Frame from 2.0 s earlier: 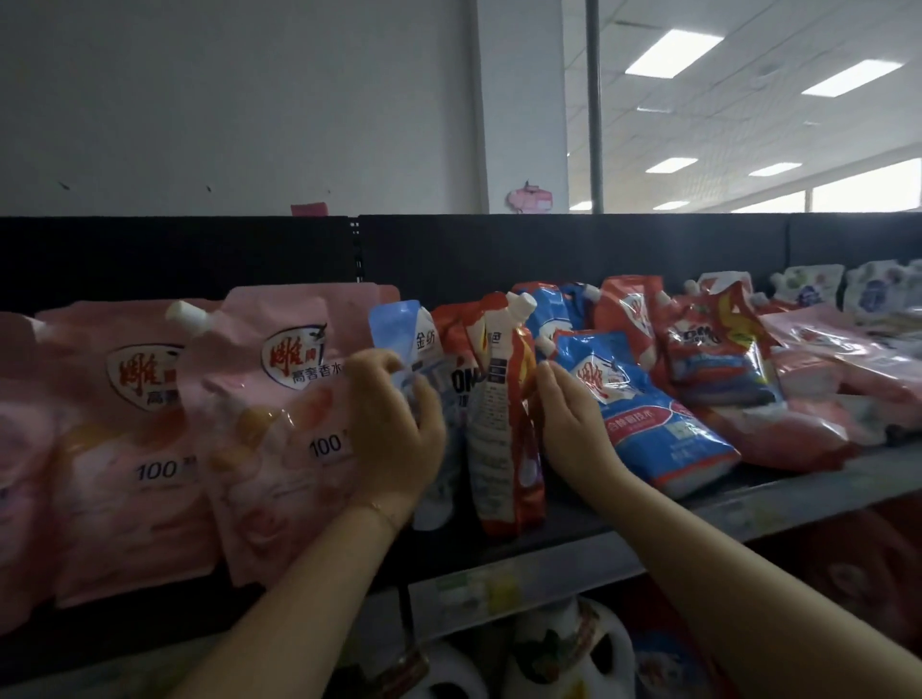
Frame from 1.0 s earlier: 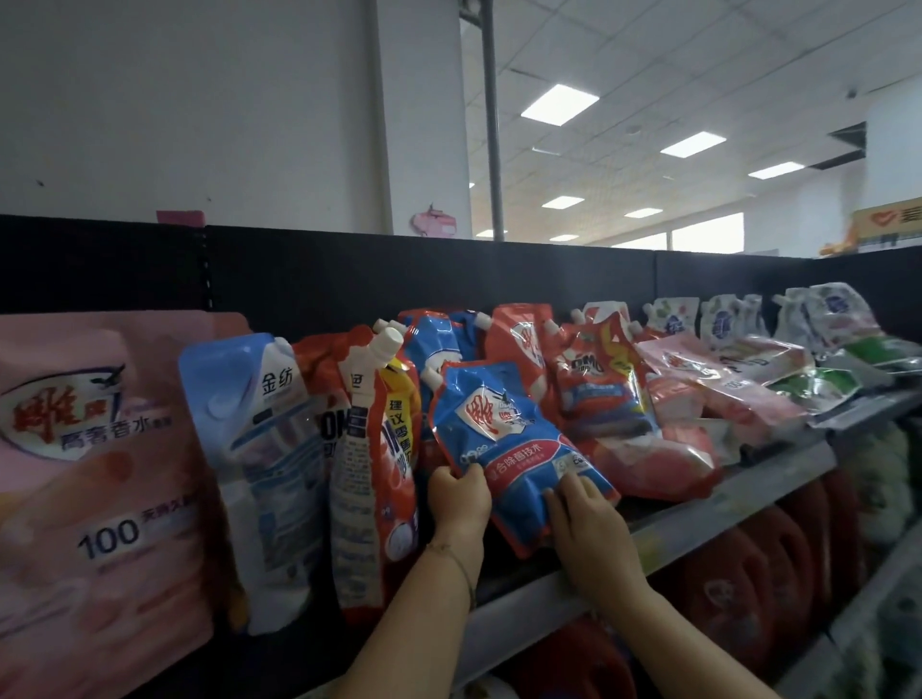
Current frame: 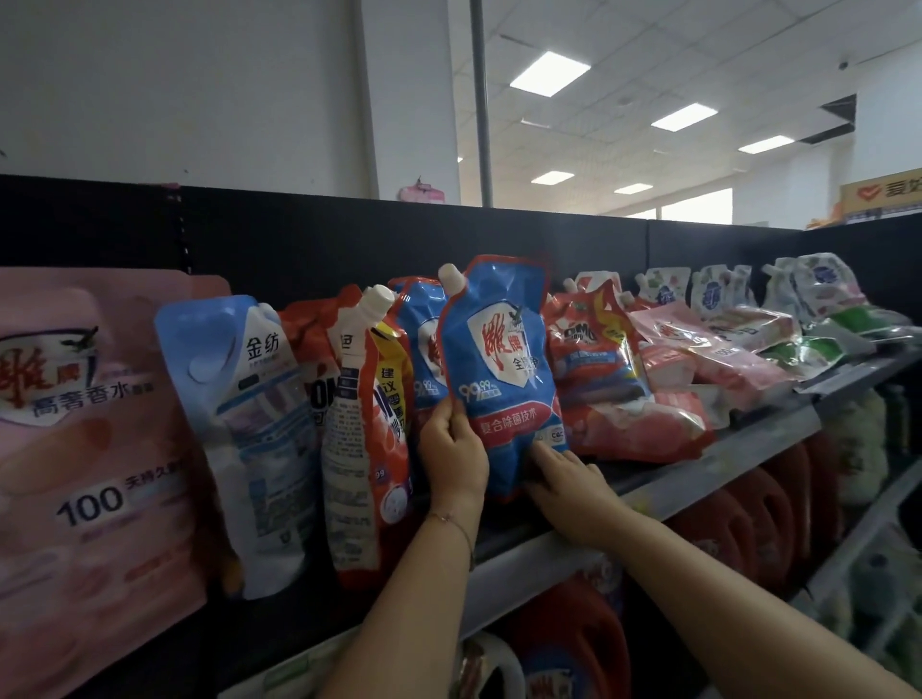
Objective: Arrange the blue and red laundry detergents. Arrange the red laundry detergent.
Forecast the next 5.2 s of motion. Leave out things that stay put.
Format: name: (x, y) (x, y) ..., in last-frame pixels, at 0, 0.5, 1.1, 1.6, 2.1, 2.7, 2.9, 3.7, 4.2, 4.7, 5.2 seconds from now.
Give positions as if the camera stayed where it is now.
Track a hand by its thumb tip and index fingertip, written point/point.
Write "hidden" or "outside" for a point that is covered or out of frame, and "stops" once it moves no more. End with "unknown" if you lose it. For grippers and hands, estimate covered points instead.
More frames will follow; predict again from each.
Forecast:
blue detergent pouch with red trim: (500, 372) (481, 370) (479, 368) (479, 373) (478, 372) (473, 275) stops
red OMO pouch with white back label: (594, 346) (594, 346) (594, 346) (594, 346) (594, 346) (603, 347) (594, 349) (558, 313) (523, 386) (556, 386) (553, 392)
left hand: (458, 397)/(466, 385) (450, 419)/(411, 374) (530, 440)/(539, 430) (534, 443)/(540, 431) (581, 440)/(583, 418) (617, 389)/(603, 371) (623, 392)/(600, 372) (619, 396)/(600, 348) (510, 475)/(514, 444) (596, 441)/(600, 440) (634, 420)/(639, 432)
right hand: (522, 474)/(522, 465) (507, 479)/(521, 471) (541, 450)/(551, 434) (533, 428)/(546, 422) (595, 406)/(600, 395) (630, 338)/(637, 323) (618, 329)/(626, 318) (589, 329)/(593, 308) (529, 418)/(533, 399) (601, 405)/(606, 407) (632, 450)/(610, 410)

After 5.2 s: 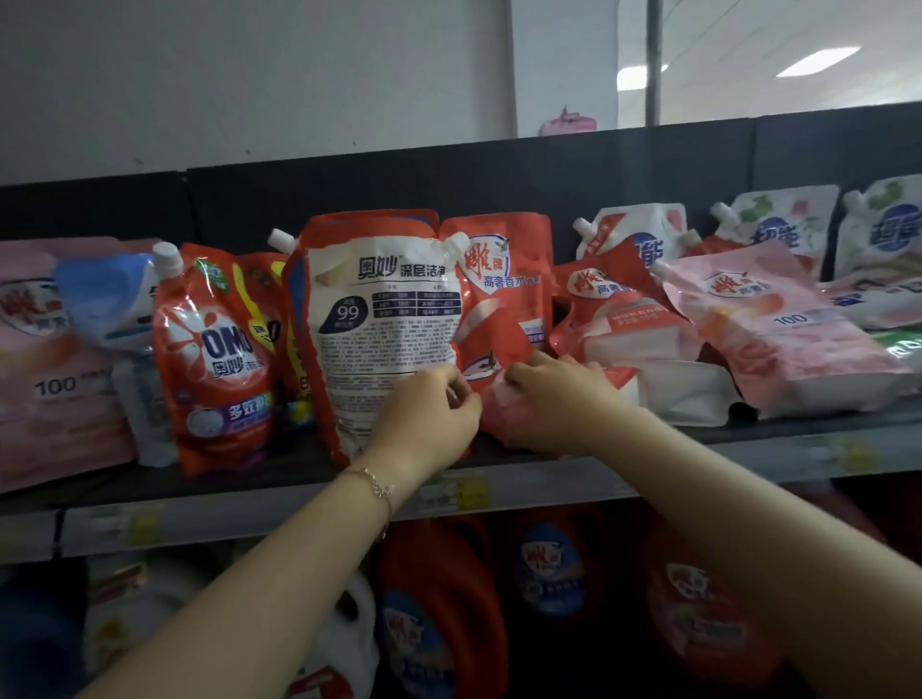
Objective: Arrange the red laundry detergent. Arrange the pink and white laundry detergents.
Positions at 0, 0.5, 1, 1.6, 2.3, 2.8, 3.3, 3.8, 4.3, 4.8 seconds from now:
red Diao detergent pouch: (526, 396) (531, 363) (540, 308) (529, 297) (501, 331) (507, 316) stops
red Diao detergent pouch: (619, 317) (619, 317) (619, 317) (619, 317) (619, 317) (619, 317) (625, 304) (629, 318) (701, 221) (532, 286)
left hand: (477, 389)/(473, 403) (532, 355)/(507, 392) (551, 277)/(528, 283) (557, 311)/(512, 278) (527, 385)/(504, 336) (563, 429)/(567, 403) (594, 321)/(579, 335) (594, 321)/(591, 333) (680, 280)/(678, 289) (617, 277)/(621, 274)
right hand: (494, 424)/(508, 377) (580, 358)/(565, 357) (591, 352)/(589, 367) (528, 351)/(530, 338) (544, 377)/(559, 379) (620, 384)/(629, 375) (648, 366)/(659, 301) (647, 376)/(655, 339) (655, 373)/(706, 284) (560, 359)/(547, 286)

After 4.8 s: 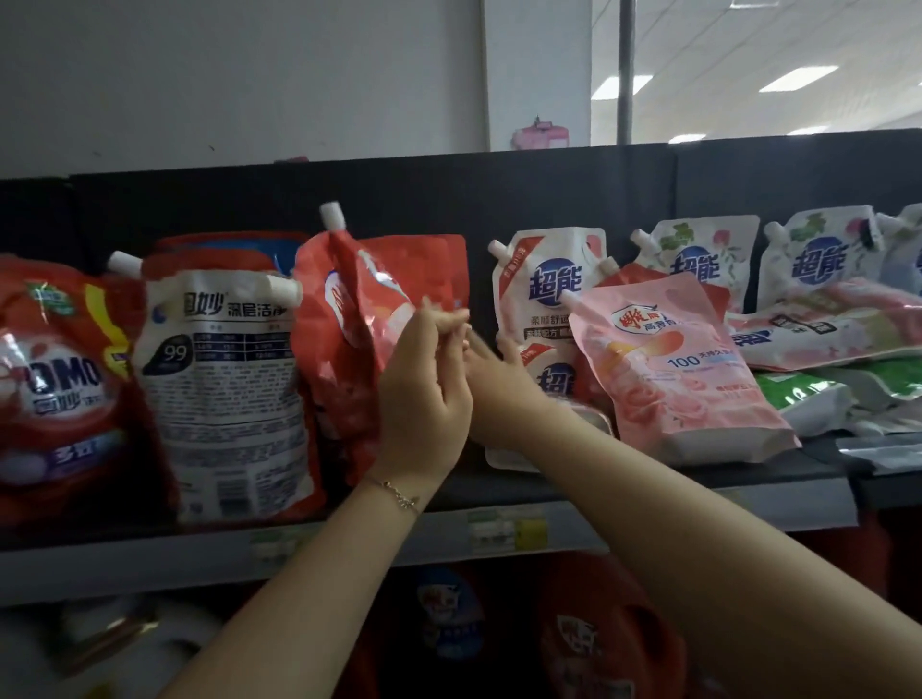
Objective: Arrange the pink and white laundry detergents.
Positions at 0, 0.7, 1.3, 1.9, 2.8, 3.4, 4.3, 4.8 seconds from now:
red Diao detergent pouch: (389, 324) (400, 346) stops
white and pink Chaoneng pouch with red stripe: (555, 396) (544, 407) (542, 410) (554, 401) (520, 333) (521, 324) (521, 324) hidden
pink Diao detergent pouch: (674, 368) (674, 368) (674, 368) (674, 368) (674, 368) (682, 378) (664, 323) (525, 336)
left hand: (456, 324)/(463, 320) (520, 371)/(507, 359) (518, 359)/(494, 362) (545, 328)/(536, 337) (508, 226)/(515, 263) (606, 335)/(604, 317) (587, 275)/(605, 305) (470, 284)/(480, 295)
right hand: (427, 401)/(419, 321) (534, 419)/(544, 375) (582, 431)/(581, 386) (585, 438)/(579, 380) (512, 420)/(541, 358) (597, 399)/(627, 340) (536, 427)/(653, 311) (452, 408)/(527, 311)

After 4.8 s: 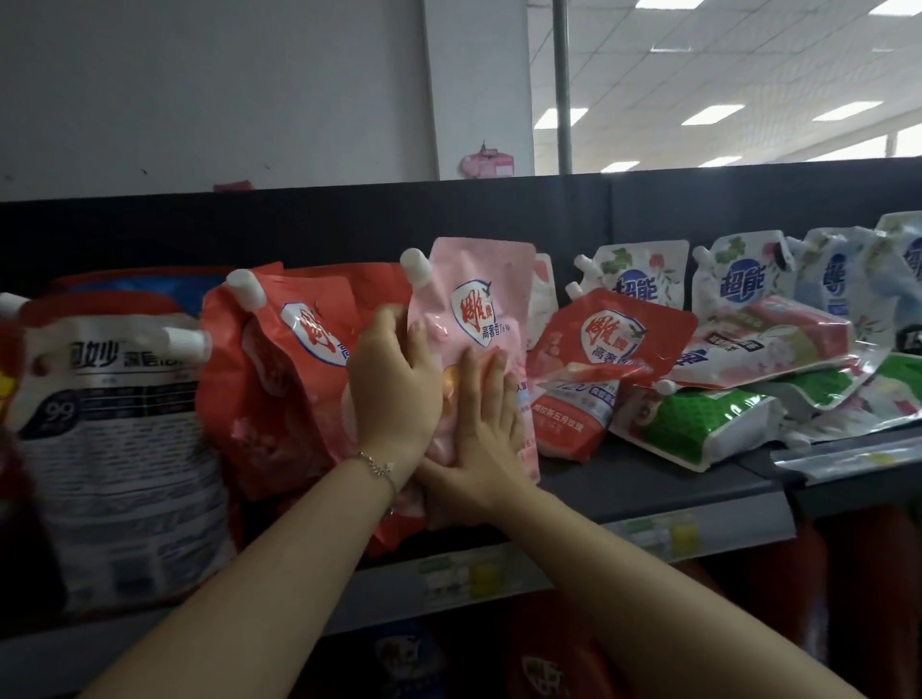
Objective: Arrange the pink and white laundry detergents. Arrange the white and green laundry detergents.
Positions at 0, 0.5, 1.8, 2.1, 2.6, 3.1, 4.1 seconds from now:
red Diao detergent pouch: (598, 368) (598, 368) (618, 332) (577, 335) (593, 344) (601, 347) (729, 324)
white and pink peach Chaoneng pouch: (756, 343) (756, 343) (756, 343) (756, 343) (756, 343) (756, 343) (805, 333)
white and green floral detergent pouch: (699, 422) (699, 422) (699, 422) (699, 422) (699, 422) (699, 422) (765, 402)
left hand: (412, 318)/(422, 329) (498, 379)/(497, 371) (591, 426)/(564, 381) (607, 441)/(550, 360) (600, 444)/(583, 396) (607, 428)/(600, 411) (661, 378)/(634, 374)
right hand: (398, 450)/(473, 343) (474, 413)/(462, 356) (586, 388)/(606, 363) (548, 398)/(556, 372) (605, 427)/(601, 391) (660, 463)/(663, 452) (740, 381)/(716, 341)

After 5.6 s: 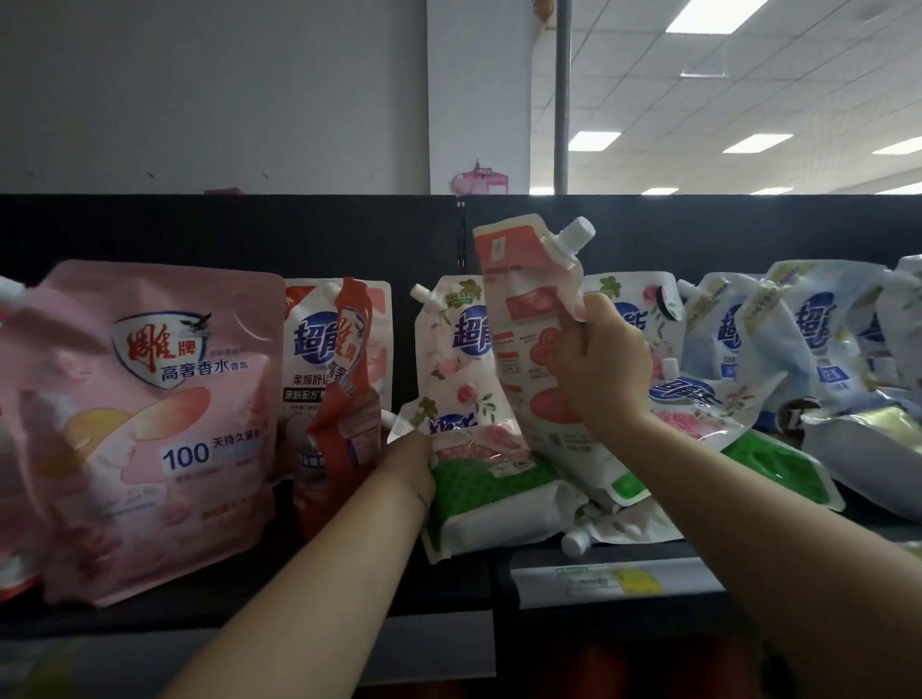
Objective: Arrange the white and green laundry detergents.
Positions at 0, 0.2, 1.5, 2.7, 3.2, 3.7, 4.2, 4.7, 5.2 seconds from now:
white and pink peach Chaoneng pouch: (555, 360) (553, 356) (466, 399) stops
white and green floral detergent pouch: hidden (492, 471) (393, 388) (412, 404) stops
white and green floral detergent pouch: (691, 418) (691, 418) (691, 418) (653, 432) (636, 428) (547, 366) (537, 364) (544, 297) (534, 248)
white and green floral detergent pouch: (756, 478) (756, 478) (756, 478) (756, 478) (756, 478) (706, 480) (710, 482) (709, 454) (688, 388)
right hand: (580, 312)/(574, 313) (585, 312)/(575, 322) (466, 433)/(486, 421) (757, 455)/(759, 451) (752, 426)/(756, 431) (604, 541)/(583, 478) (606, 529)/(608, 516) (672, 420)/(654, 419) (718, 337)/(714, 311)

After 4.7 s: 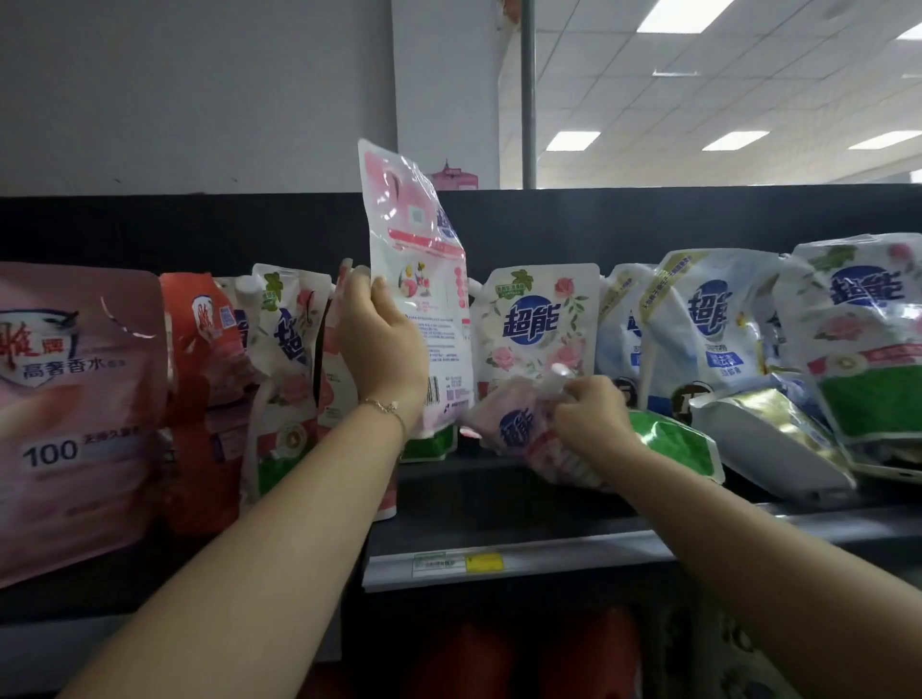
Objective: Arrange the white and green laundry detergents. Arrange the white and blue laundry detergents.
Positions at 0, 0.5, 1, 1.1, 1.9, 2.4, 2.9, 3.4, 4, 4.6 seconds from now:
white and green floral detergent pouch: (421, 288) (395, 239) (457, 353) (461, 362) (462, 385) stops
white and green floral detergent pouch: (598, 440) (577, 375) (526, 386) (532, 386) (535, 375) stops
left hand: (367, 278)/(388, 297) (358, 240)/(376, 258) (439, 352)/(453, 372) (462, 368)/(466, 376) (627, 455)/(631, 444) (624, 468)/(624, 459) (626, 476)/(628, 470) (625, 477)/(627, 473) (648, 457)/(667, 430) (779, 382)/(767, 372)
right hand: (559, 407)/(540, 407) (595, 324)/(592, 299) (550, 305)/(540, 303) (552, 306)/(544, 310) (634, 452)/(635, 442) (621, 473)/(620, 439) (620, 483)/(621, 449) (619, 487)/(621, 457) (661, 444)/(649, 434) (808, 387)/(800, 382)

